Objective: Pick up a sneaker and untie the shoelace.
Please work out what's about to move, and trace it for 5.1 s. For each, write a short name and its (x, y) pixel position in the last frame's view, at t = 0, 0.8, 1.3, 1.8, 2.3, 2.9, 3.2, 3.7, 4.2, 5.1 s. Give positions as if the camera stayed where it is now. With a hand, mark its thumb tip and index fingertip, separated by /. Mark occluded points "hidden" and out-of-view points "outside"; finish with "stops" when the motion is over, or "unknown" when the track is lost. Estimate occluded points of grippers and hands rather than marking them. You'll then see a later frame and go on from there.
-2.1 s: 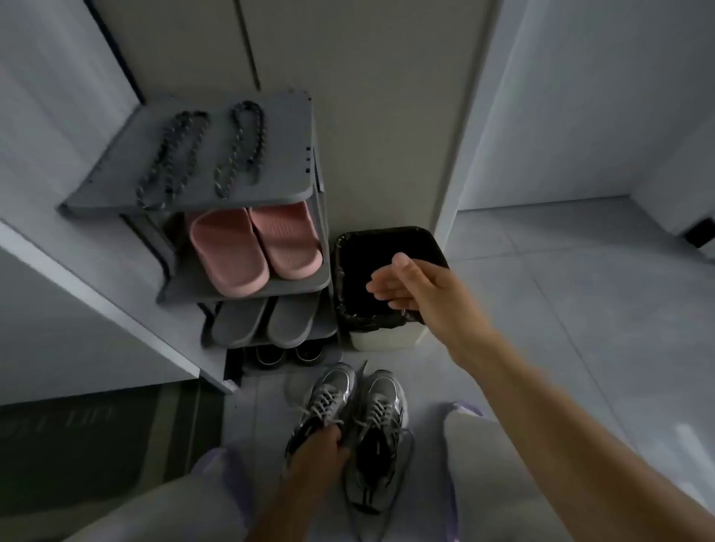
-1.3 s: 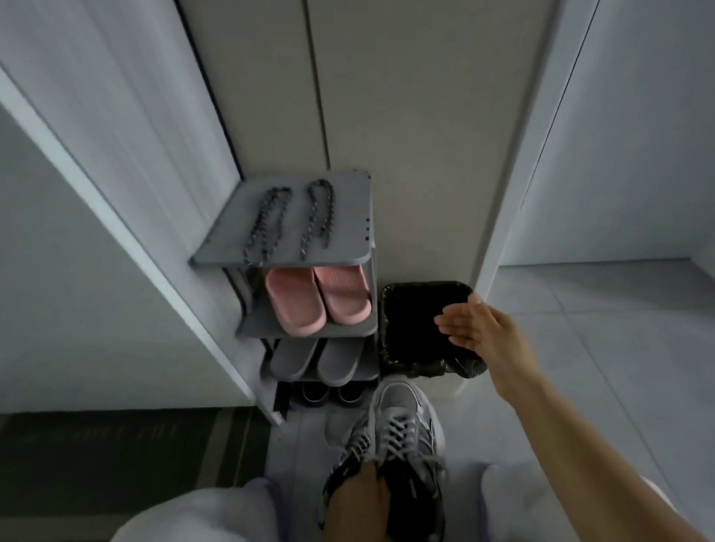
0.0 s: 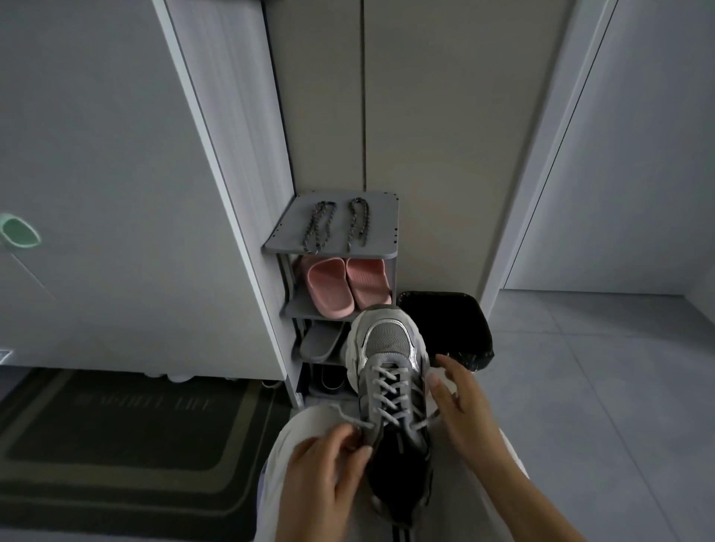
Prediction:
gray and silver sneaker: (391, 408) (390, 408) (393, 407) (395, 411) (391, 410) (395, 416) (396, 416) (395, 419) (397, 427) (395, 429)
light gray shoelace: (390, 400) (388, 398) (392, 398) (397, 400) (391, 377) (396, 417) (393, 406) (392, 416) (394, 420) (396, 426)
left hand: (371, 442)/(363, 424) (358, 395)/(356, 398) (355, 366)/(350, 369) (398, 414)/(389, 413) (411, 408)/(389, 377) (384, 454)/(378, 436) (396, 442)/(381, 417) (385, 449)/(372, 424) (389, 464)/(376, 440) (387, 435)/(370, 444)
right hand: (427, 373)/(427, 356) (414, 398)/(415, 410) (419, 403)/(423, 407) (426, 397)/(426, 407) (393, 390)/(417, 403) (447, 405)/(459, 424) (394, 422)/(419, 416) (404, 432)/(429, 439) (388, 439)/(414, 431) (429, 424)/(446, 439)

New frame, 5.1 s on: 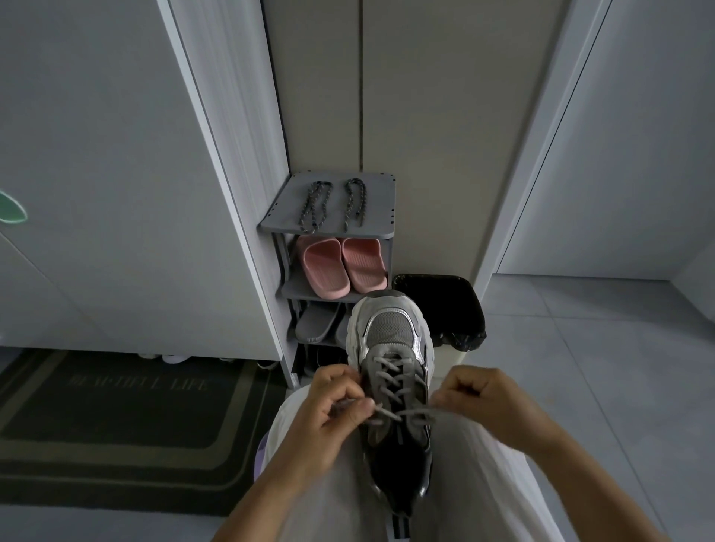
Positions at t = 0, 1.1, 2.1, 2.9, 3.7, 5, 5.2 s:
gray and silver sneaker: (393, 400) (393, 397) (394, 400) (391, 405) (387, 417) stops
left hand: (385, 406)/(368, 416) (353, 384)/(340, 385) (287, 347)/(289, 367) (382, 440)/(375, 412) (396, 422)/(391, 388) (388, 393)/(374, 399) (395, 427)/(368, 415)
right hand: (425, 397)/(442, 410) (441, 362)/(447, 398) (439, 361)/(441, 399) (387, 409)/(401, 417) (383, 409)/(377, 399) (417, 420)/(419, 402) (412, 424)/(414, 406)

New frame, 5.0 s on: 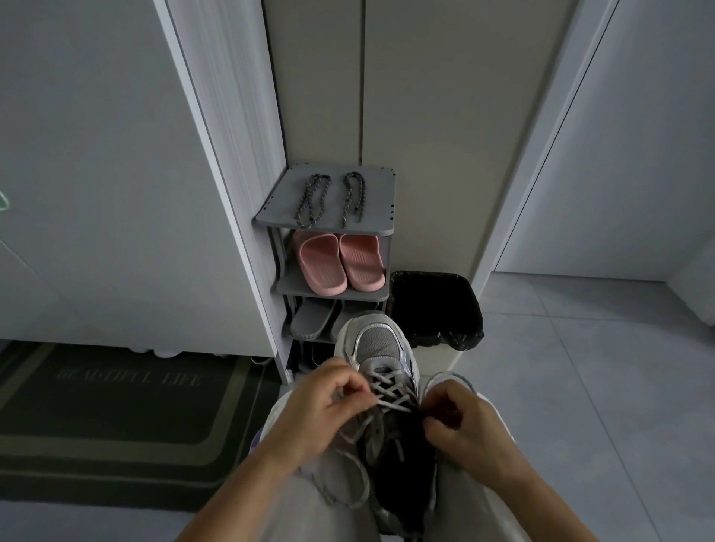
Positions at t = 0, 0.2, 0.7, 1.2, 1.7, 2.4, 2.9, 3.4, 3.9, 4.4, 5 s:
light gray shoelace: (387, 399) (385, 402) (383, 401) (372, 409) (376, 407) (382, 410) (398, 398) (369, 410) (382, 395) (373, 394) (390, 398)
left hand: (387, 398)/(372, 404) (393, 434)/(365, 420) (369, 409)/(356, 412) (299, 369)/(299, 378) (331, 385)/(314, 392) (354, 408)/(342, 414) (411, 419)/(400, 401) (294, 396)/(286, 400) (389, 434)/(379, 388) (381, 437)/(369, 398) (382, 437)/(368, 400)
right hand: (416, 426)/(418, 406) (410, 429)/(412, 412) (405, 422)/(412, 408) (406, 425)/(412, 407) (418, 428)/(415, 402) (407, 434)/(413, 409) (412, 417)/(418, 403) (414, 425)/(421, 397) (390, 405)/(398, 408) (374, 425)/(383, 417) (436, 391)/(438, 376)

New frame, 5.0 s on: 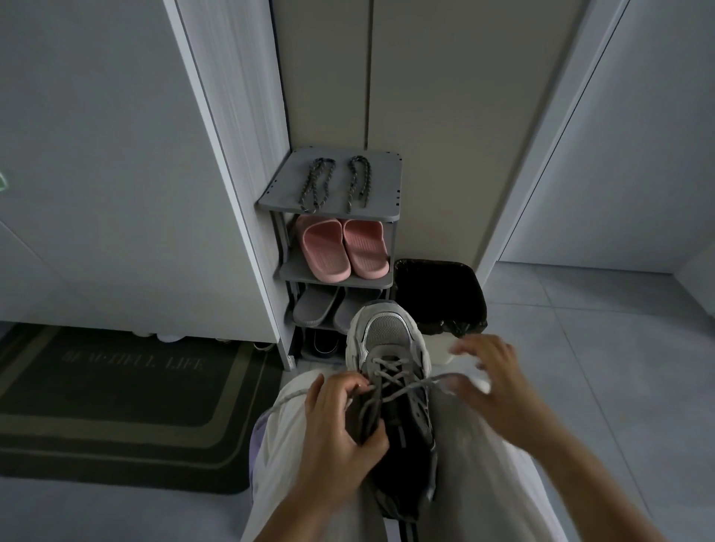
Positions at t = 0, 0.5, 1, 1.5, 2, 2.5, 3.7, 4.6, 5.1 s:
light gray shoelace: (393, 384) (397, 386) (383, 381) (401, 377) (397, 374) (395, 380) (372, 380) (374, 381) (399, 376)
left hand: (385, 423)/(372, 387) (384, 426)/(366, 380) (389, 430)/(362, 369) (397, 401)/(386, 376) (393, 377)/(387, 381) (388, 380)/(382, 394) (233, 341)/(237, 343) (330, 365)/(316, 375) (414, 387)/(395, 383)
right hand: (440, 378)/(443, 363) (493, 345)/(500, 350) (378, 407)/(383, 395) (454, 363)/(462, 336) (414, 400)/(424, 368) (417, 405)/(427, 402) (417, 405)/(428, 412) (419, 390)/(417, 388) (410, 381)/(412, 381)

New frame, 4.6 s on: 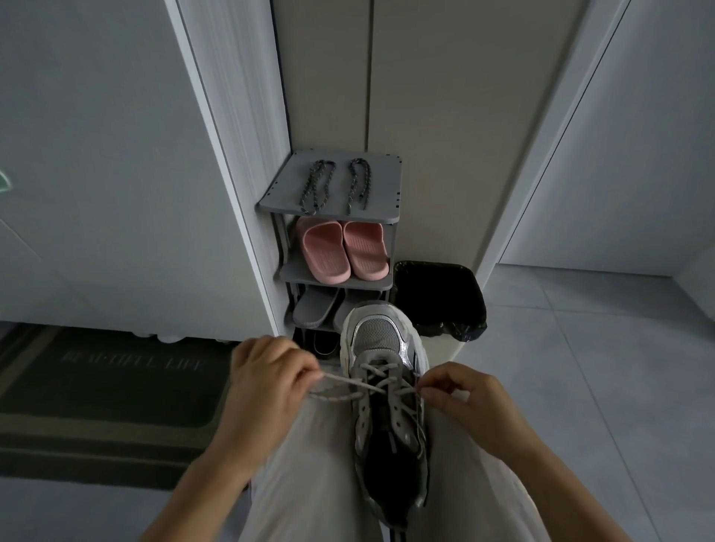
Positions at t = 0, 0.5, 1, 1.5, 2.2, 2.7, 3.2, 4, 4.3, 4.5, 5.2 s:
light gray shoelace: (373, 382) (399, 377) (360, 389) (395, 375) (398, 375) (383, 365) (383, 370) (370, 375) (417, 374) (426, 376) (404, 369)
left hand: (330, 365)/(316, 376) (413, 388)/(394, 384) (302, 345)/(297, 346) (379, 421)/(373, 368) (381, 422)/(373, 372) (383, 415)/(373, 360) (384, 415)/(369, 363) (382, 412)/(372, 361) (381, 411)/(363, 364) (381, 415)/(366, 369) (404, 376)/(391, 365)
right hand: (418, 391)/(416, 389) (409, 382)/(411, 383) (403, 387)/(402, 372) (444, 365)/(443, 370) (481, 361)/(484, 369) (371, 389)/(394, 386) (379, 393)/(386, 381) (370, 388)/(377, 391) (502, 363)/(519, 371) (533, 341)/(526, 361) (410, 386)/(417, 364)

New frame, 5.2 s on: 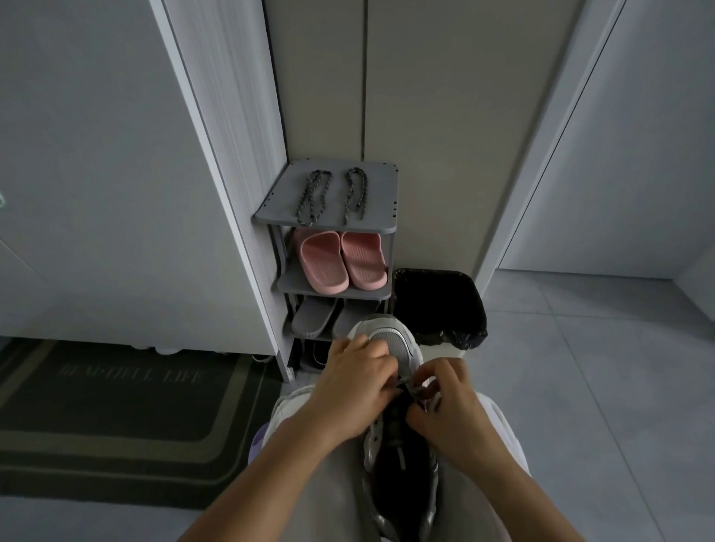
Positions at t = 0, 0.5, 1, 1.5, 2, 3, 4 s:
light gray shoelace: (403, 383) (400, 386) (390, 388) (375, 388) (368, 380) (368, 386) (394, 388)
left hand: (404, 390)/(390, 379) (404, 387)/(388, 396) (408, 387)/(395, 382) (302, 365)/(302, 357) (319, 349)/(314, 358) (330, 368)/(317, 380) (396, 422)/(393, 404)
right hand: (409, 400)/(416, 378) (417, 404)/(423, 403) (408, 410)/(416, 425) (411, 402)/(428, 417) (412, 404)/(427, 416) (400, 399)/(418, 354) (406, 388)/(402, 392)

